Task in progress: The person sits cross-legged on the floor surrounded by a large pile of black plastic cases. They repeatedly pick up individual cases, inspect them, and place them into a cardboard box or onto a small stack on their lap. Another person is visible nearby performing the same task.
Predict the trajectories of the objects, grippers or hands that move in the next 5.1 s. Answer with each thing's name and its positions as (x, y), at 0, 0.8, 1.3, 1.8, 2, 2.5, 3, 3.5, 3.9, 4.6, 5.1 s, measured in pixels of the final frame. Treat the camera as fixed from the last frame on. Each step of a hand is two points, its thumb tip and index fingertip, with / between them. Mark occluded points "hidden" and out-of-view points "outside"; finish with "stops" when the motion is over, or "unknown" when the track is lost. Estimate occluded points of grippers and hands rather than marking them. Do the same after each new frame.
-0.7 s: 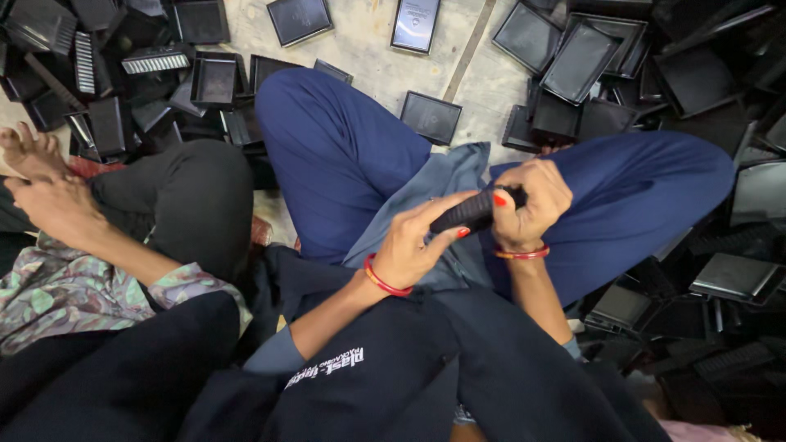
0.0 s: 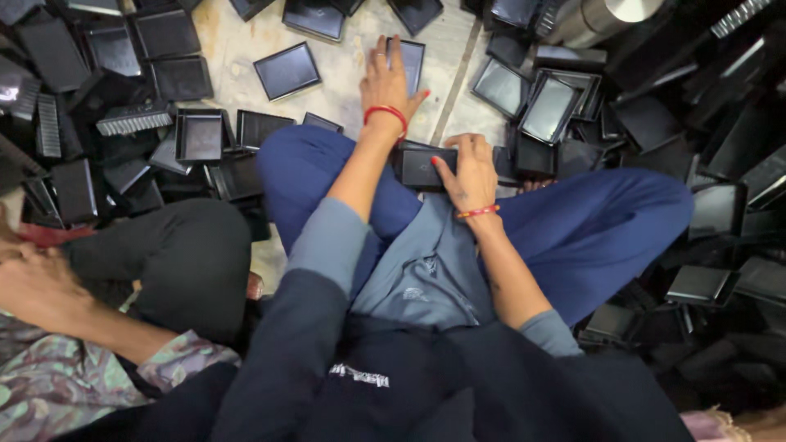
glossy black case lid: (407, 64) (491, 118) (473, 131) (435, 173) (446, 159) (440, 153) (452, 152) (460, 160) (454, 176) (448, 166) (455, 174)
black plastic case tray: (314, 16) outside (408, 103) (421, 154) (427, 146) (430, 141) (444, 146) (448, 151) (443, 166) (438, 159) (445, 168)
left hand: (422, 89)/(392, 29) outside (385, 80)/(388, 46) (409, 114)/(437, 116) (419, 122)/(432, 100) (434, 149)/(430, 101) (439, 153)/(444, 131) (454, 174)/(454, 139) (456, 177)/(453, 139) (452, 171)/(442, 130) (437, 154)/(455, 125)
right hand: (437, 161)/(450, 143) (493, 126)/(491, 109) (471, 123)/(482, 92) (416, 193)/(428, 139) (450, 139)/(462, 105) (443, 135)/(454, 106) (474, 154)/(478, 159) (486, 143)/(477, 135) (458, 157)/(464, 130) (434, 162)/(466, 125) (444, 175)/(477, 138)

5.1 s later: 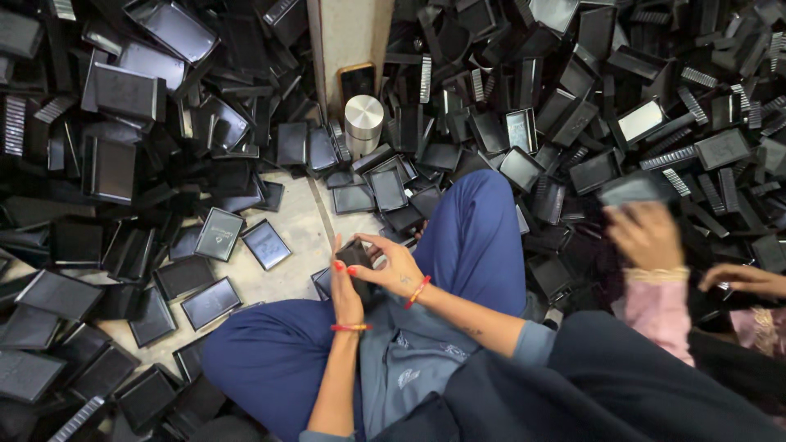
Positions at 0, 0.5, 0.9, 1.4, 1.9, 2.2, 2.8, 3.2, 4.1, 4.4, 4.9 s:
glossy black case lid: (356, 262) (375, 267) (357, 267) (389, 257) (345, 275) (339, 277) (339, 277) (339, 277) (339, 277) (339, 277) hidden
black plastic case tray: (351, 265) (359, 276) (353, 271) (387, 259) (346, 278) (341, 279) (341, 279) (341, 279) (341, 279) (341, 279) hidden
black plastic case tray: hidden hidden hidden hidden hidden (257, 239) (216, 271) (234, 284) (266, 260) (309, 247) (343, 273)
glossy black case lid: hidden hidden hidden hidden hidden hidden hidden (239, 239) (270, 252) (310, 244) (342, 272)
left hand: (338, 261)/(339, 238) (332, 263)/(342, 245) (342, 264)/(348, 247) (386, 269)/(371, 248) (338, 272)/(311, 247) (293, 243)/(273, 237) (218, 290)/(183, 274) (207, 290)/(224, 261) (292, 259)/(258, 235) (318, 252)/(300, 235) (345, 266)/(315, 250)
right hand: (355, 270)/(359, 234) (374, 259)/(371, 255) (362, 273)/(360, 246) (391, 242)/(392, 239) (351, 268)/(358, 246) (346, 250)/(343, 238) (246, 235)/(231, 207) (270, 234)/(241, 217) (274, 244)/(277, 228) (329, 209)/(340, 214) (338, 230)/(342, 220)

